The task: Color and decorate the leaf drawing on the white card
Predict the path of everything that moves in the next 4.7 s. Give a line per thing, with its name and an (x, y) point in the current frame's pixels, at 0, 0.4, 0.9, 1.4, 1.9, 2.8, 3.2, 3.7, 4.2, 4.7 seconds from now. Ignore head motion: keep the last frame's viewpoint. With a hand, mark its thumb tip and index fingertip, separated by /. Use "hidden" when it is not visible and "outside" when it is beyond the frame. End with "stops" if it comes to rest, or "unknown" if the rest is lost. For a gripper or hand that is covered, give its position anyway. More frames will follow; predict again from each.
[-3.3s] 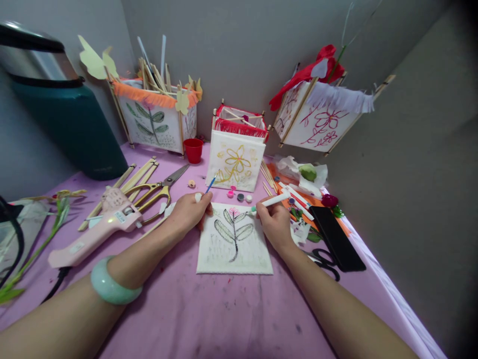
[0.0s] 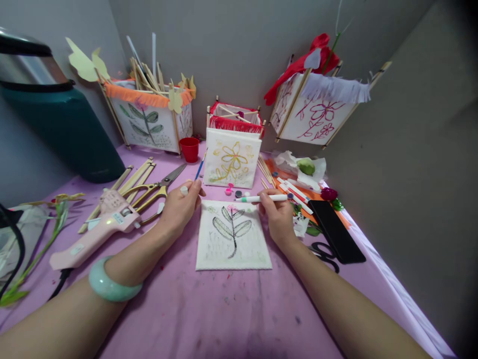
thin blue paintbrush: (199, 172) (215, 180) (224, 187) (223, 186) (239, 206) (284, 190) (279, 191) (277, 189) (252, 234) (283, 220)
white marker with green tip: (264, 198) (265, 200) (243, 213) (228, 191) (246, 208) (207, 181) (193, 178) (184, 182) (226, 208) (245, 208)
left hand: (201, 181)/(204, 196) (217, 193)/(222, 204) (220, 203)/(235, 214) (224, 200)/(230, 214) (239, 224)/(236, 236) (209, 185)/(211, 180) (203, 177)/(200, 190) (187, 165)/(200, 180) (224, 195)/(235, 212) (210, 200)/(209, 205)
right hand: (263, 195)/(260, 197) (258, 205)/(254, 198) (236, 228)/(233, 204) (247, 220)/(244, 199) (242, 220)/(234, 206) (275, 191)/(265, 196) (278, 187)/(271, 201) (270, 193)/(262, 192) (234, 229)/(232, 213) (264, 203)/(258, 203)

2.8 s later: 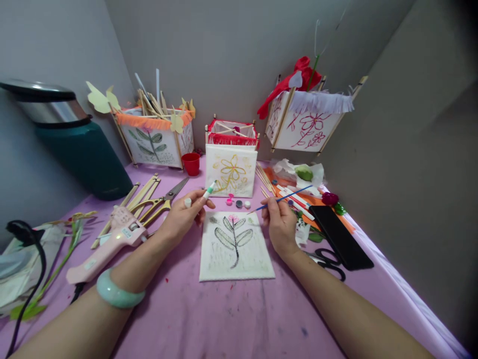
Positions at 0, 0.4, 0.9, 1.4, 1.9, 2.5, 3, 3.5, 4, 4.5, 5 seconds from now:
thin blue paintbrush: (280, 198) (276, 200) (273, 198) (250, 242) (279, 227) (266, 232) (268, 239) (266, 236) (315, 209) (297, 214) (289, 220)
white marker with green tip: (206, 194) (193, 192) (185, 197) (222, 219) (242, 218) (234, 219) (235, 222) (233, 219) (308, 193) (290, 195) (290, 195)
wooden stick with white tissue tip: (176, 220) (176, 220) (176, 220) (176, 220) (176, 220) (176, 220) (176, 220) (176, 220) (184, 217) (189, 215) (182, 204)
left hand: (209, 198)/(211, 192) (203, 190)/(201, 202) (188, 180)/(200, 193) (222, 207)/(233, 222) (211, 211)/(211, 216) (210, 216)/(208, 217) (206, 218)/(207, 217) (213, 213)/(206, 210) (201, 207)/(195, 207) (190, 213)/(185, 213) (183, 204)/(179, 200)
right hand: (272, 200)/(264, 205) (274, 195)/(269, 209) (266, 202)/(259, 202) (234, 239)/(230, 223) (260, 212)/(255, 212) (248, 217)/(244, 215) (246, 220)/(246, 226) (249, 219)/(246, 221) (309, 197)/(307, 193) (289, 204)/(285, 198) (277, 212)/(271, 204)

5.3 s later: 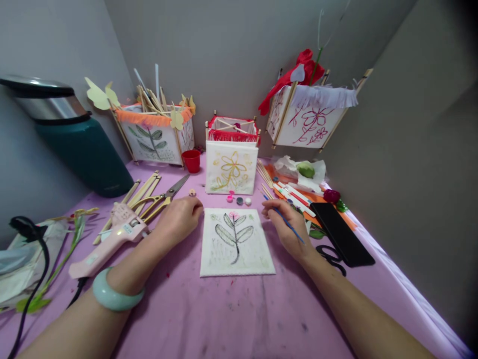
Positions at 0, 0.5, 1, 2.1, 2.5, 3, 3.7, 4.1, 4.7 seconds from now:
white card with leaf drawing: (236, 241) (236, 241) (237, 242) (240, 246) (239, 247) (238, 232) stops
left hand: (201, 206)/(201, 208) (206, 211)/(206, 210) (209, 208)/(209, 210) (207, 208)/(207, 213) (208, 212)/(206, 215) (209, 196)/(204, 194) (211, 195)/(207, 206) stops
right hand: (271, 210)/(265, 205) (268, 216)/(261, 210) (267, 215)/(260, 209) (266, 215)/(260, 210) (266, 214)/(261, 209) (273, 209)/(273, 200) (268, 209)/(268, 205) stops

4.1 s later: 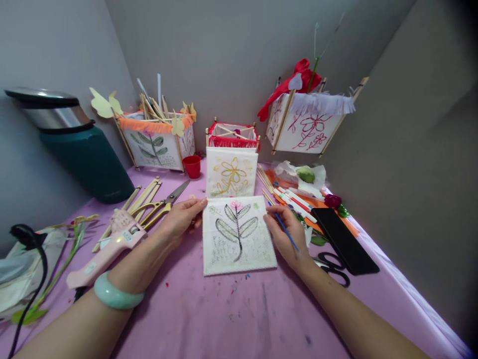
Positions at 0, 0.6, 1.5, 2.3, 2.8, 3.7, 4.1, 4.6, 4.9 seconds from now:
thin blue paintbrush: (282, 225) (281, 225) (282, 227) (283, 223) (291, 221) (276, 194) (266, 198) (268, 198) (264, 201)
left hand: (210, 200)/(204, 212) (210, 203)/(207, 209) (211, 204)/(206, 220) (215, 215)/(207, 226) (213, 219)/(204, 232) (205, 216)/(205, 216) (205, 215)/(203, 219) stops
right hand: (266, 216)/(267, 211) (266, 216)/(267, 212) (268, 216)/(268, 212) (274, 213)/(272, 208) (280, 213)/(270, 210) (259, 195)/(259, 199) (259, 199)/(256, 197) (255, 201)/(253, 202) (251, 203)/(248, 199)

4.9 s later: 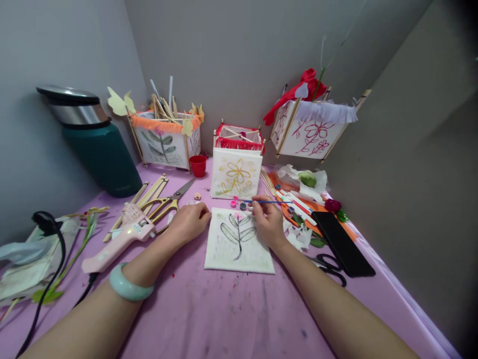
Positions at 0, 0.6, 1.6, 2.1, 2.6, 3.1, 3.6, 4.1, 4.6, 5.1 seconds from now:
thin blue paintbrush: (267, 201) (259, 202) (260, 204) (258, 204) (256, 206) (255, 206) (252, 209) (252, 208) (250, 208) (259, 200)
right hand: (255, 203)/(252, 199) (250, 203)/(246, 203) (247, 208)/(247, 214) (244, 210)/(243, 216) (242, 212)/(240, 214) (242, 212)/(240, 214) (238, 214)/(237, 215) (239, 213)/(237, 215) (238, 214)/(236, 215) (248, 202)/(245, 202)

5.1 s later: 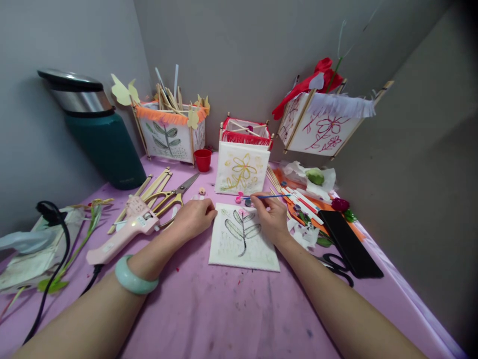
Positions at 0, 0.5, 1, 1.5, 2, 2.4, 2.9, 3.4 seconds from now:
thin blue paintbrush: (267, 196) (264, 196) (261, 199) (260, 200) (261, 201) (261, 200) (280, 192) (300, 214)
right hand: (255, 199)/(251, 199) (255, 197)/(250, 197) (247, 204)/(247, 209) (246, 206)/(245, 213) (247, 206)/(246, 212) (248, 206)/(247, 212) (274, 191)/(270, 195) (292, 215)/(285, 217)

